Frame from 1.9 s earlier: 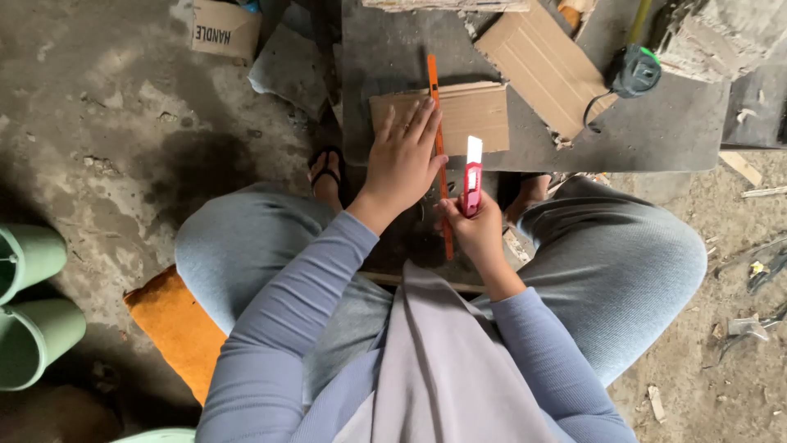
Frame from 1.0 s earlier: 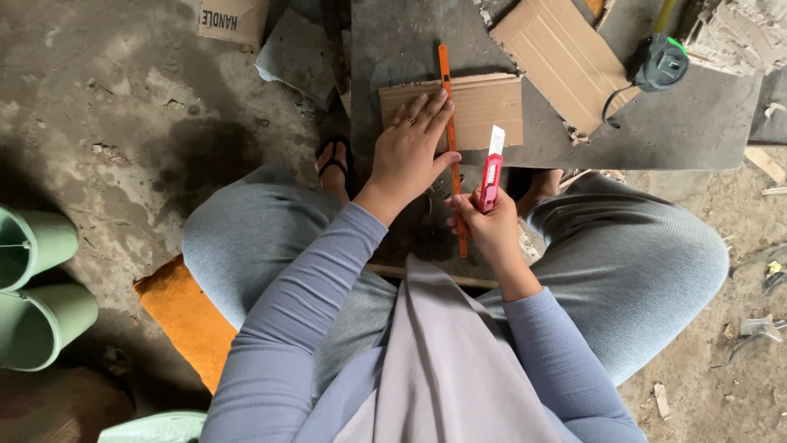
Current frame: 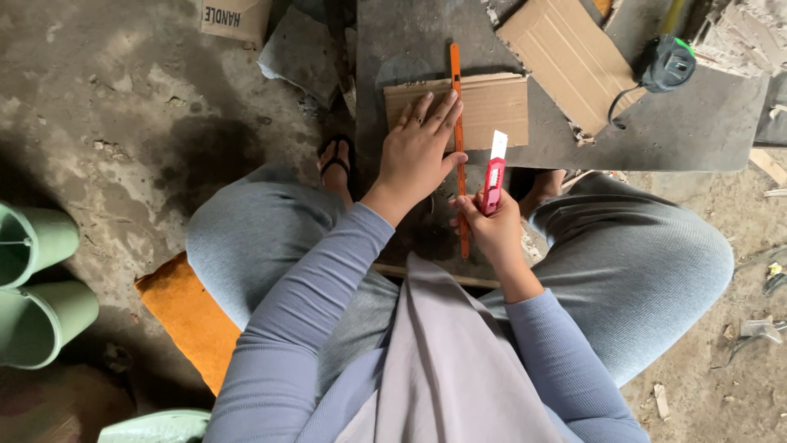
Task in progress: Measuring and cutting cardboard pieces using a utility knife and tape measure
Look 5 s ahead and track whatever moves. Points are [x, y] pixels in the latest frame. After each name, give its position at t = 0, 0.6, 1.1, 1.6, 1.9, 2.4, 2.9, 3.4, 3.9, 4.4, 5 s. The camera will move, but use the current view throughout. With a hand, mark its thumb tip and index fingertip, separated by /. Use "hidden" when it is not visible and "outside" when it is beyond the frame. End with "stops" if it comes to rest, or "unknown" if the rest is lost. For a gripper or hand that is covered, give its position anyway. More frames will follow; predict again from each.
red utility knife: [494, 177] [577, 126] [695, 35] [776, 102] [537, 105] [554, 60] [555, 61] [553, 64] [553, 65] [687, 43] [631, 60]
green and black tape measure: [667, 64] [667, 64] [658, 59] [701, 82] [567, 109] [559, 70] [558, 71] [558, 73] [559, 74] [635, 34] [667, 95]
right hand: [458, 197]/[476, 208] [562, 146]/[571, 150] [640, 62]/[681, 75] [692, 97]/[743, 65] [544, 109]/[535, 78] [555, 63]/[554, 42] [573, 68]/[560, 48] [563, 64]/[557, 53] [562, 64]/[556, 58] [646, 58]/[655, 66] [597, 102]/[610, 98]

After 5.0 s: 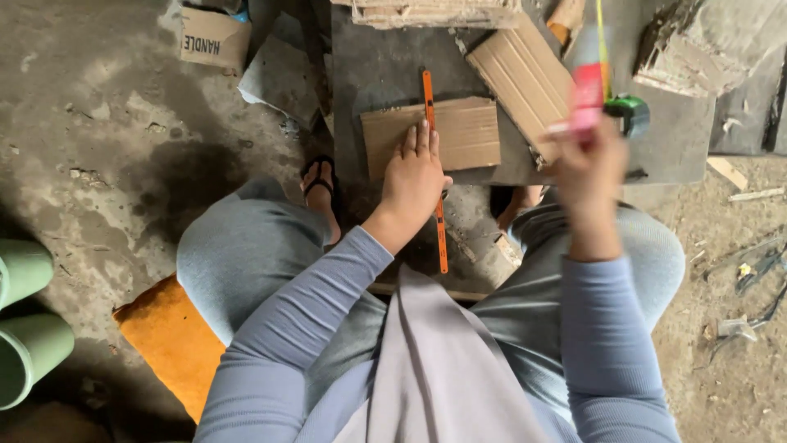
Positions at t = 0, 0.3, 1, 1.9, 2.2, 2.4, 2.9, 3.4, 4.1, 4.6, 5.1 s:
red utility knife: [588, 89] [484, 106] [467, 110] [483, 119] [476, 118] [454, 133] [441, 135] stops
left hand: [450, 181]/[433, 134] [438, 171]/[434, 133] [429, 175]/[432, 137] [442, 185]/[430, 139] [442, 184]/[430, 139] [428, 170]/[431, 140] [430, 173]/[427, 153] stops
right hand: [560, 127]/[572, 124] [461, 137]/[470, 137] [444, 140]/[452, 145] [470, 142]/[471, 145] [466, 149]/[469, 150] [458, 175]/[467, 133] [457, 193]/[454, 140] [449, 179]/[450, 130] [443, 172]/[450, 129] [447, 164]/[456, 130] [442, 179]/[450, 135]

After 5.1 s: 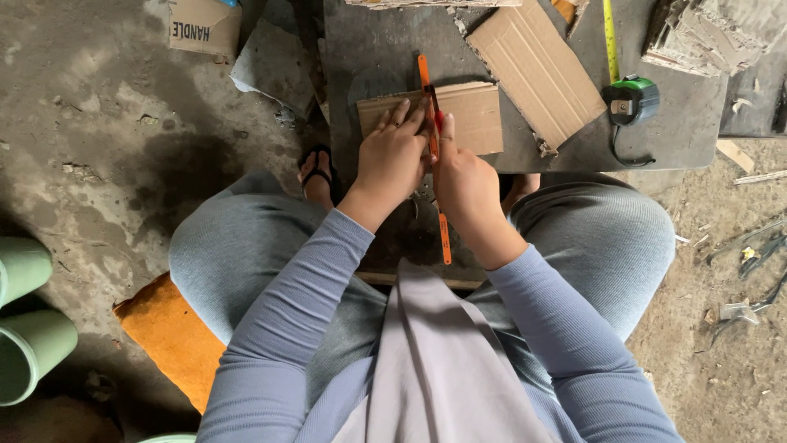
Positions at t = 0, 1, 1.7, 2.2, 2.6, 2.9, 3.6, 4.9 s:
red utility knife: [439, 118] [434, 120] [437, 125] [438, 135] [438, 135] [440, 151] [440, 141] [441, 167]
left hand: [432, 161]/[429, 135] [428, 166]/[425, 128] [432, 159]/[430, 114] [428, 158]/[426, 131] [427, 154]/[427, 135] [430, 164]/[424, 121] stops
right hand: [442, 164]/[451, 117] [447, 170]/[447, 118] [450, 168]/[450, 122] [451, 185]/[449, 135] [449, 179]/[450, 133] [454, 202]/[449, 153] [453, 190]/[451, 141] [456, 217]/[451, 169]

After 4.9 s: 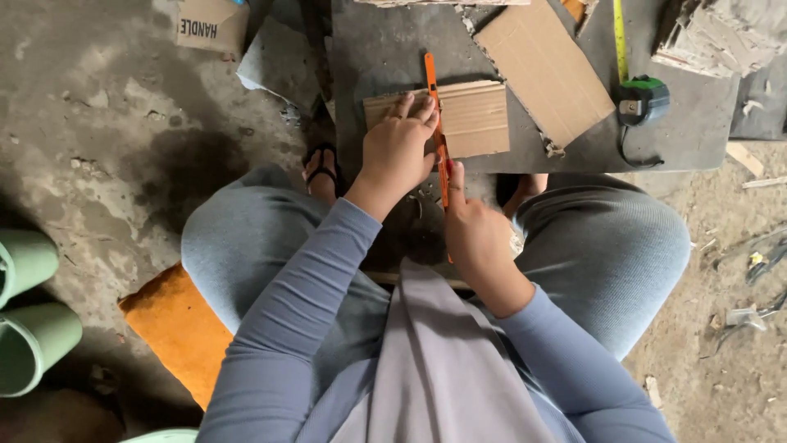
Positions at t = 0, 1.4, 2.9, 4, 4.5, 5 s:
red utility knife: [449, 165] [445, 110] [514, 86] [576, 65] [575, 56] [406, 80]
orange hacksaw blade: [440, 158] [441, 160] [441, 166] [440, 162] [440, 166] [337, 175]
brown cardboard piece: [437, 123] [435, 124] [434, 128] [399, 125] stops
small square cardboard piece: hidden hidden hidden [527, 116] [525, 117] [407, 129]
left hand: [435, 159]/[434, 117] [433, 152]/[427, 138] [439, 158]/[433, 119] [437, 170]/[434, 115] [448, 170]/[477, 139] [344, 152]/[347, 134]
right hand: [462, 215]/[458, 167] [459, 155]/[457, 111] [493, 121]/[511, 111] [551, 94]/[559, 86] [549, 90]/[556, 81] [413, 103]/[414, 90]

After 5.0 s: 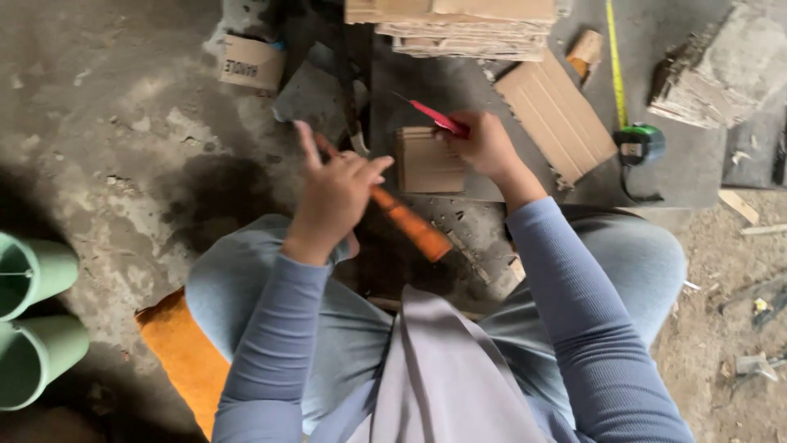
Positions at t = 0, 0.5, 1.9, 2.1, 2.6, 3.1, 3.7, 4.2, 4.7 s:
red utility knife: [438, 118] [429, 125] outside [604, 99] [526, 134] [543, 223] [501, 240] [511, 235] [516, 231]
orange hacksaw blade: [379, 194] [409, 209] [525, 209] [512, 213] [497, 214] [492, 202] [473, 205] [479, 201] [480, 202]
small square cardboard piece: [434, 160] [430, 157] [766, 57] stops
creased cardboard rectangle: [555, 117] [555, 117] [555, 117] [562, 106] [497, 156] [488, 150] stops
left hand: [386, 175]/[391, 159] [386, 203]/[409, 186] [535, 194]/[564, 201] [528, 213]/[540, 208] [514, 214]/[522, 214] [505, 205]/[527, 192] [462, 186]/[477, 152] [485, 191]/[484, 153] [493, 196]/[488, 154]
right hand: [443, 137]/[443, 127] [435, 156]/[439, 125] outside/[757, 97] [559, 144]/[606, 126] [517, 183]/[534, 136] [494, 253]/[516, 251] [463, 260]/[481, 269] [473, 258]/[491, 266] [492, 257]/[495, 252]

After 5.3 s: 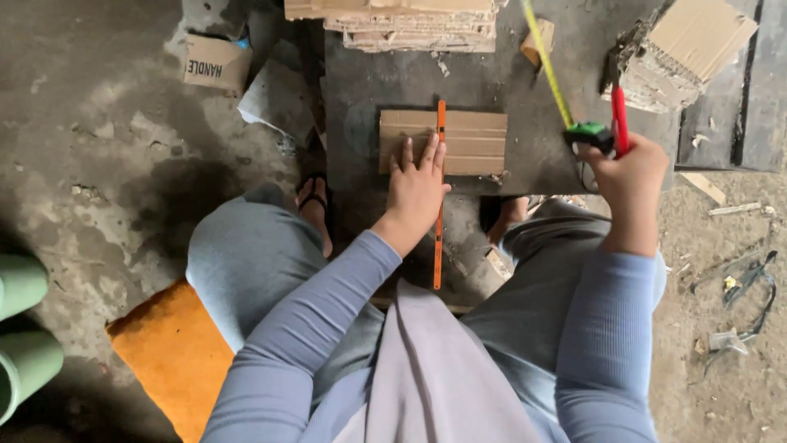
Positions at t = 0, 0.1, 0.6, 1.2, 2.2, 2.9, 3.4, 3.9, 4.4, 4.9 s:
red utility knife: [619, 113] [617, 128] [537, 170] [535, 130] [535, 131] [533, 130] [534, 130] [534, 130] [559, 125] [617, 105]
green and black tape measure: [590, 138] [586, 148] [524, 176] [531, 137] [531, 137] [528, 137] [527, 137] [528, 136] [533, 123] [576, 129]
left hand: [449, 187]/[441, 143] [448, 185]/[439, 142] [449, 185]/[441, 143] [449, 187]/[441, 145] [449, 190]/[440, 147] [435, 194]/[463, 179] [448, 200]/[466, 184] [438, 196]/[462, 184] [438, 195]/[460, 180] [440, 198]/[453, 168]
right hand: [585, 151]/[601, 160] [586, 164]/[598, 160] [535, 186]/[528, 162] [543, 149]/[539, 124] [544, 149]/[542, 122] [543, 148]/[542, 120] [542, 149]/[540, 119] [547, 142]/[536, 123] [556, 139]/[552, 110] [597, 128]/[602, 126]

